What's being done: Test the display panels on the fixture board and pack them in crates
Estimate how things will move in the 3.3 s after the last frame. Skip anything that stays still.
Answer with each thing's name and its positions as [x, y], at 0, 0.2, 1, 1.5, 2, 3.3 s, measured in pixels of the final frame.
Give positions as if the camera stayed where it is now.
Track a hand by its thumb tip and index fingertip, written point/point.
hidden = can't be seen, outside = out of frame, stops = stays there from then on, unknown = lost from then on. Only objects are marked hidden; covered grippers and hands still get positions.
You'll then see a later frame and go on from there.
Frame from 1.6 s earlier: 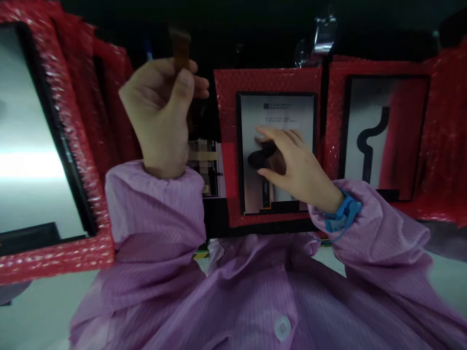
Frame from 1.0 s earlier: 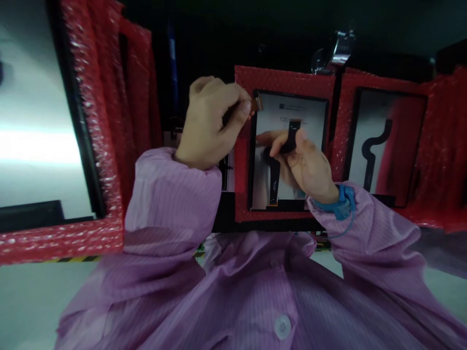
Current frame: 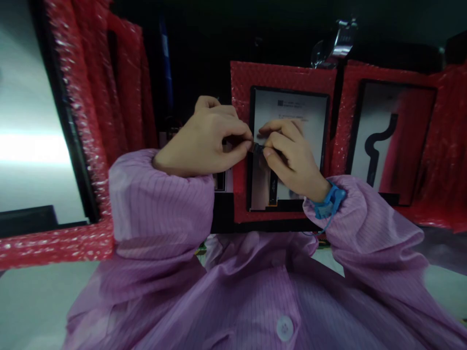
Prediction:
display panel with black flex cable: [289, 150] [289, 150] [288, 150] [288, 149] [292, 152] [299, 159]
orange flex connector cable: [253, 146] [254, 145] [254, 140] [256, 143] [221, 131] [221, 131]
left hand: [247, 144]/[246, 149] [248, 145]/[246, 150] [253, 144]/[249, 148] [256, 145]/[249, 151] [184, 130]/[200, 125] [247, 202]/[255, 184]
right hand: [264, 150]/[263, 157] [265, 150]/[262, 156] [261, 149]/[259, 157] [259, 151]/[257, 156] [284, 141]/[262, 135] [304, 196]/[318, 173]

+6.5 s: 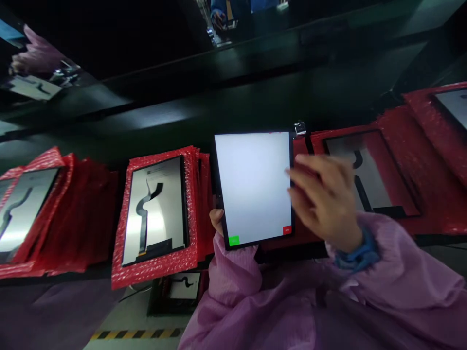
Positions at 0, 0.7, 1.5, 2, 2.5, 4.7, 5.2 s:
display panel with black flex cable: [255, 189] [258, 188] [260, 187] [260, 185] hidden [283, 191] [281, 193]
clear protective film: hidden [261, 183] [270, 177] [277, 174] [280, 155] hidden hidden
right hand: [288, 188]/[281, 170] [301, 178]/[298, 190] unknown

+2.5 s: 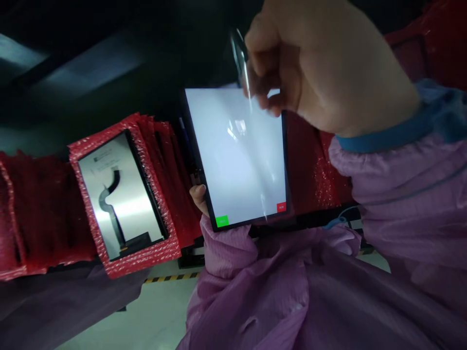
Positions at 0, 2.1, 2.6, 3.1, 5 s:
display panel with black flex cable: hidden [263, 165] [262, 169] [244, 165] [247, 146]
right hand: [248, 48]/[266, 69] [231, 71]/[231, 65] [230, 76]/[230, 63] [258, 85]/[249, 89] unknown

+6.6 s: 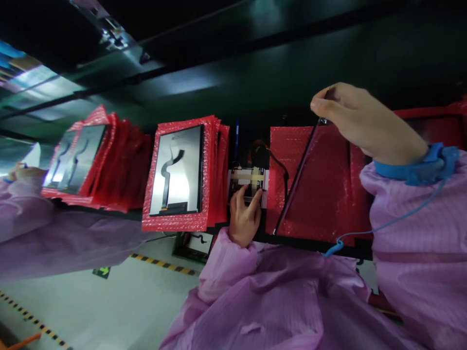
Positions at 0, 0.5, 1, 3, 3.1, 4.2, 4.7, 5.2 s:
display panel with black flex cable: [299, 175] [305, 172] hidden [304, 182] [304, 182] [296, 179] [170, 169] [172, 172]
red bubble wrap sleeve: [306, 185] [306, 185] [306, 185] [306, 185] [306, 185] [283, 244] [205, 177] [204, 176]
left hand: [255, 203]/[262, 191] [260, 206]/[263, 190] [274, 215]/[274, 192] [240, 164]/[250, 158] unknown

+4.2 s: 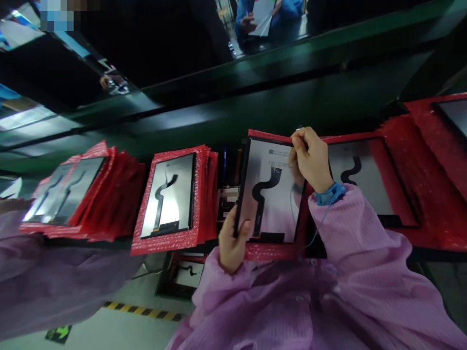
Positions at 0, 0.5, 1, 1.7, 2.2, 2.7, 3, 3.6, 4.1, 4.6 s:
display panel with black flex cable: [271, 191] [163, 192] stops
red bubble wrap sleeve: [266, 251] [195, 196] stops
display panel with black flex cable: [369, 180] [369, 180] [369, 180] [362, 183] [359, 192] [301, 199] [292, 198] [291, 194] stops
red bubble wrap sleeve: [332, 140] [332, 140] [332, 140] [321, 185] [321, 191] [268, 197] [261, 196] stops
blue pen: [225, 165] [225, 165] [225, 165] [225, 165] [225, 165] [225, 165] [225, 165] [225, 157] [324, 238] [322, 237]
blue pen cap: hidden hidden hidden hidden hidden hidden hidden hidden [293, 243] [253, 247]
left hand: [248, 220]/[240, 205] [145, 206]/[141, 210] [121, 220]/[132, 210] [265, 239]/[272, 230] [328, 223]/[328, 214] [288, 223]/[285, 217] [261, 211]/[260, 209] [222, 170]/[222, 163] [299, 248]/[300, 249] [258, 240]/[256, 261]
right hand: [295, 135]/[290, 141] [300, 152]/[305, 125] [300, 151]/[300, 125] [330, 218]/[334, 205] [336, 233]/[327, 227] [297, 252]/[304, 234] [311, 232]/[315, 208] [323, 228]/[321, 214] [300, 230]/[296, 239] unknown

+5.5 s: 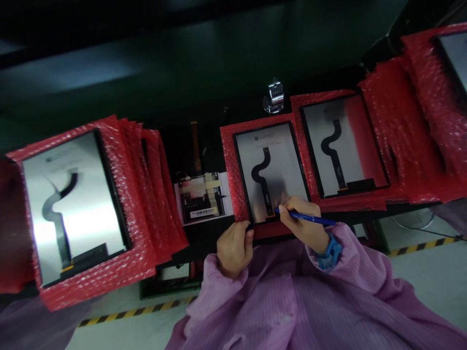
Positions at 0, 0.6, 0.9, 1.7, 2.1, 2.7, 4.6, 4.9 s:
orange flex connector cable: [196, 144] [196, 144] [196, 144] [196, 144] [196, 144] [196, 144] [226, 163] [234, 170]
blue pen: [308, 218] [410, 191] [399, 189] [337, 225] [304, 231] [157, 131] [177, 140] [177, 140]
blue pen cap: [250, 227] [248, 227] [247, 227] [279, 247] [274, 251] hidden hidden hidden
left hand: [249, 229]/[252, 226] [249, 229]/[253, 227] [248, 229]/[251, 226] [285, 252]/[291, 243] [278, 253]/[268, 222] [169, 153]/[156, 132] [222, 160]/[226, 168] [228, 169]/[229, 175]
right hand: [280, 205]/[289, 217] [375, 170]/[379, 186] [365, 173]/[371, 189] [306, 223]/[303, 239] [276, 232]/[252, 219] [246, 162]/[238, 146] [250, 166]/[243, 181] [242, 173]/[247, 181]

